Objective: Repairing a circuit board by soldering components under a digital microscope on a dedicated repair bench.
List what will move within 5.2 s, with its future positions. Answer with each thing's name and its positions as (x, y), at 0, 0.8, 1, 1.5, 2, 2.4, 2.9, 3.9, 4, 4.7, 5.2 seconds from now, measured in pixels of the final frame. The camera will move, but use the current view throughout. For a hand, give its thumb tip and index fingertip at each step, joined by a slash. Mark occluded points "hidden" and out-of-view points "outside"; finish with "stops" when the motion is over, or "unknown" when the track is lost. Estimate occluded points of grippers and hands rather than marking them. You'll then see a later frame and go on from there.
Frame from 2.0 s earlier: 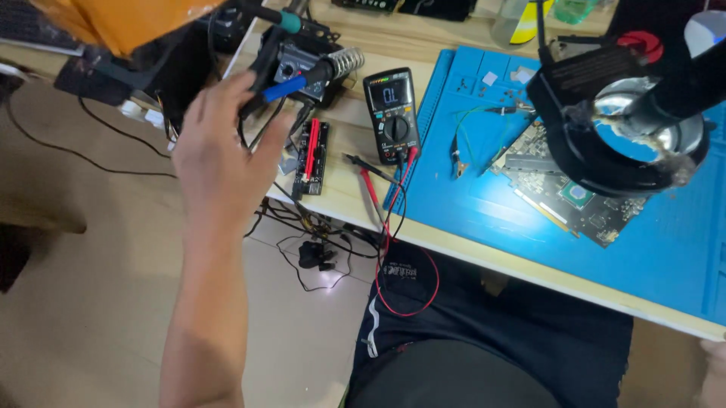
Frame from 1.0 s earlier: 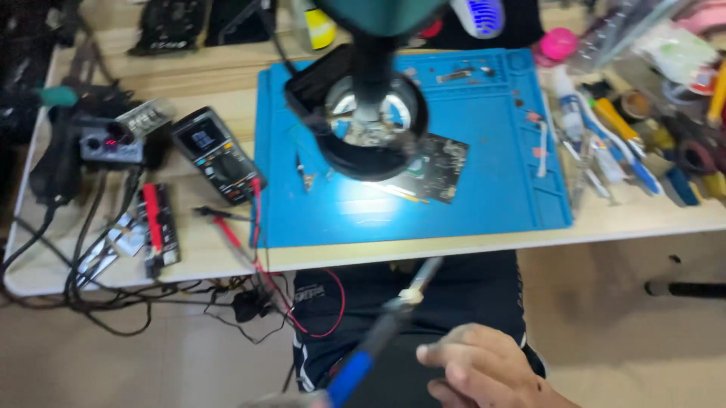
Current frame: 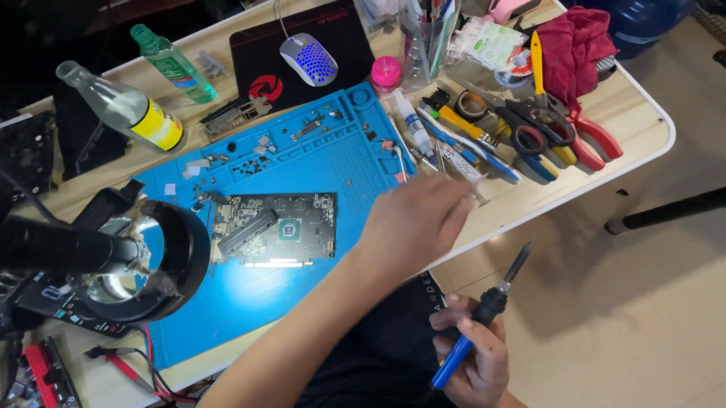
blue-handled soldering iron: (485, 313) (481, 326) (475, 322) (467, 320) (473, 326) (466, 331) (551, 332) (357, 377) (352, 378) (362, 361) (350, 350)
white solder wire spool with red label: (516, 70) (516, 70) (529, 36) (525, 22) outside (436, 84) outside (317, 380) (320, 391) (253, 384) outside
left hand: (470, 200)/(463, 205) (517, 71)/(515, 60) (523, 38)/(521, 28) (511, 15)/(511, 26) outside (396, 68)/(445, 61) outside outside/(314, 397) outside/(315, 407) outside/(249, 386) outside/(289, 392)
right hand: (445, 338)/(466, 325) (455, 339)/(449, 324) (448, 348)/(447, 330) (431, 361)/(441, 345) (441, 359)/(443, 338) (436, 359)/(444, 360) (510, 309)/(492, 357) outside outside (349, 389)/(336, 395) (339, 385)/(329, 391)

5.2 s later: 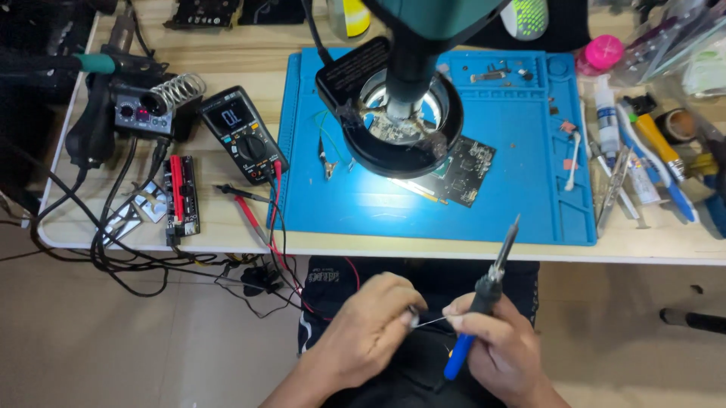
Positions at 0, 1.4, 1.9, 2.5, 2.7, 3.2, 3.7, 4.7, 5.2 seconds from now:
blue-handled soldering iron: (484, 297) (481, 277) (483, 245) (514, 246) (501, 254) (501, 268) (500, 244) (431, 215) (437, 217)
white solder wire spool with red label: (411, 315) hidden hidden hidden (398, 215) hidden hidden hidden hidden
left hand: (404, 309)/(419, 305) (432, 297)/(424, 297) (425, 250)/(418, 261) (430, 215)/(423, 225) (408, 202)/(392, 226) (424, 232)/(415, 240) (418, 230)/(401, 246) (397, 233)/(387, 243) (407, 224)/(396, 227)
right hand: (457, 322)/(455, 322) (440, 303)/(454, 295) (459, 265)/(466, 260) (511, 272)/(520, 239) (501, 275)/(505, 247) (500, 284)/(503, 256) (476, 259)/(472, 240) (419, 207)/(415, 205) (423, 208)/(421, 204)

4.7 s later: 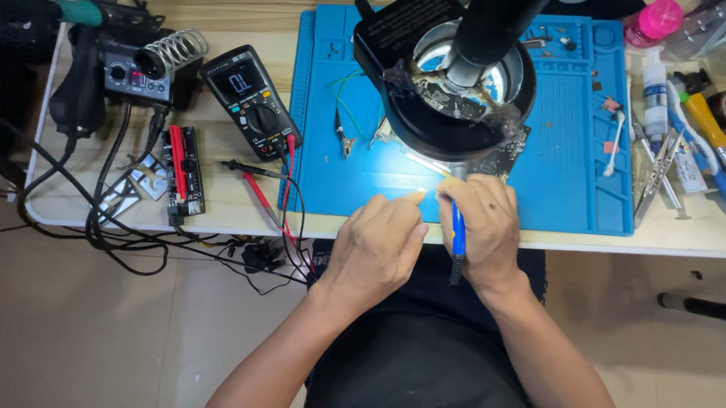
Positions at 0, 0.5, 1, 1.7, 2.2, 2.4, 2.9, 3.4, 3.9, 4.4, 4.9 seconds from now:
blue-handled soldering iron: (458, 202) (465, 205) (512, 253) (496, 267) stops
left hand: (426, 223)/(412, 233) (434, 212)/(420, 214) (426, 199)/(409, 207) (420, 193)/(402, 208) stops
right hand: (444, 192)/(441, 191) (449, 194)/(447, 190) (500, 278)/(515, 240) (496, 274)/(499, 266) stops

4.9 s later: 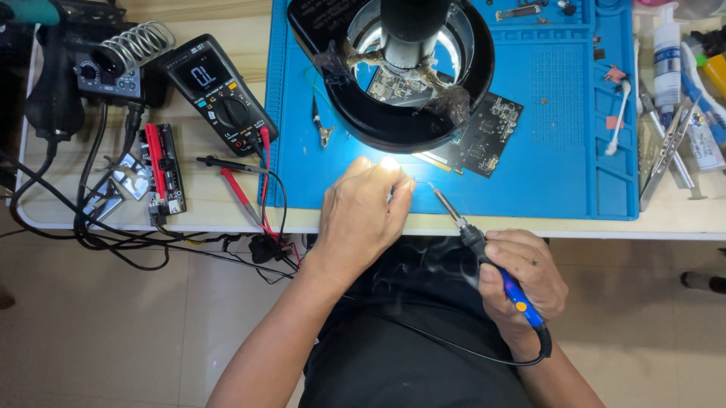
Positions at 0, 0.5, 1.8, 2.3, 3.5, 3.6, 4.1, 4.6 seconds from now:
right hand: (485, 264)/(489, 254) (485, 265)/(490, 255) (488, 262)/(491, 253) (485, 262)/(488, 252) (488, 264)/(491, 255) (488, 264)/(490, 254) (489, 265)/(492, 255) (498, 268)/(504, 253)

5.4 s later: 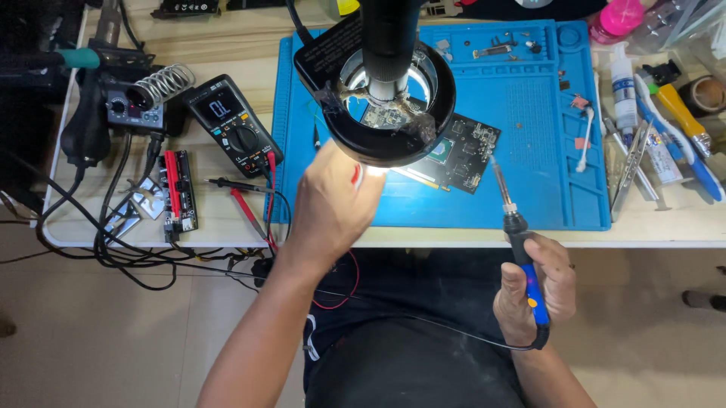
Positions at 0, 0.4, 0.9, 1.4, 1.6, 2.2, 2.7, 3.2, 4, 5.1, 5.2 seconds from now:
blue-handled soldering iron: (521, 245) (557, 252) (593, 267) (556, 236) (531, 203) (482, 172) (486, 144) (490, 132) (490, 183) (501, 217) (501, 218)
white solder wire spool with red label: (356, 175) (413, 152) (480, 125) (543, 101) stops
graphics card circuit board: (441, 147) (441, 147) (441, 147) (441, 147) (441, 147) (441, 147) (437, 162) (437, 163) (420, 179) (418, 194) (418, 194)
left hand: (374, 164)/(372, 166) (449, 96)/(453, 86) (585, 105)/(599, 91) (385, 122)/(390, 119) (365, 163)/(369, 161) (406, 191)/(400, 191) (354, 182)/(353, 180) (353, 166)/(355, 172) (345, 154)/(348, 161) (350, 155)/(355, 162) (351, 154)/(362, 156)
right hand: (508, 268)/(530, 249) (533, 282)/(545, 259) (541, 279)/(577, 271) (520, 252)/(532, 244) (503, 226)/(508, 209) (451, 196)/(456, 169) (452, 186)/(462, 143) (444, 198)/(463, 140) (413, 230)/(463, 183) (416, 261)/(468, 220) (414, 262)/(466, 221)

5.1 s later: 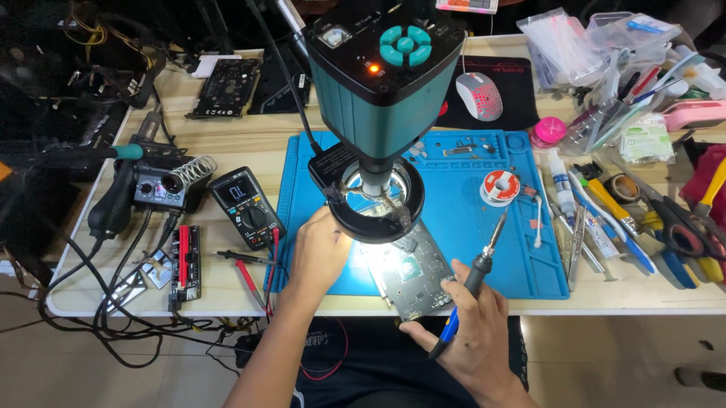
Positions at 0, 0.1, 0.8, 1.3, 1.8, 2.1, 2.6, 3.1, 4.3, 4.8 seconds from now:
blue-handled soldering iron: (474, 283) (474, 284) (469, 289) (431, 276) (425, 281) (421, 280) (422, 279) (419, 276) (439, 269) (443, 263)
left hand: (344, 229)/(348, 235) (345, 228)/(354, 230) (342, 241)/(348, 242) (386, 296)/(383, 307) (392, 305)/(383, 314) (393, 306)/(384, 313) (392, 302)/(390, 305) (391, 304)/(392, 304) (378, 273)/(376, 277) (402, 282)/(405, 279)
right hand: (403, 326)/(446, 285) (401, 326)/(444, 287) (404, 326)/(441, 289) (416, 300)/(406, 293) (404, 307)/(399, 298) (401, 308)/(395, 297) (403, 304)/(397, 296) (406, 301)/(393, 295) (413, 286)/(410, 278) (408, 280)/(417, 272)

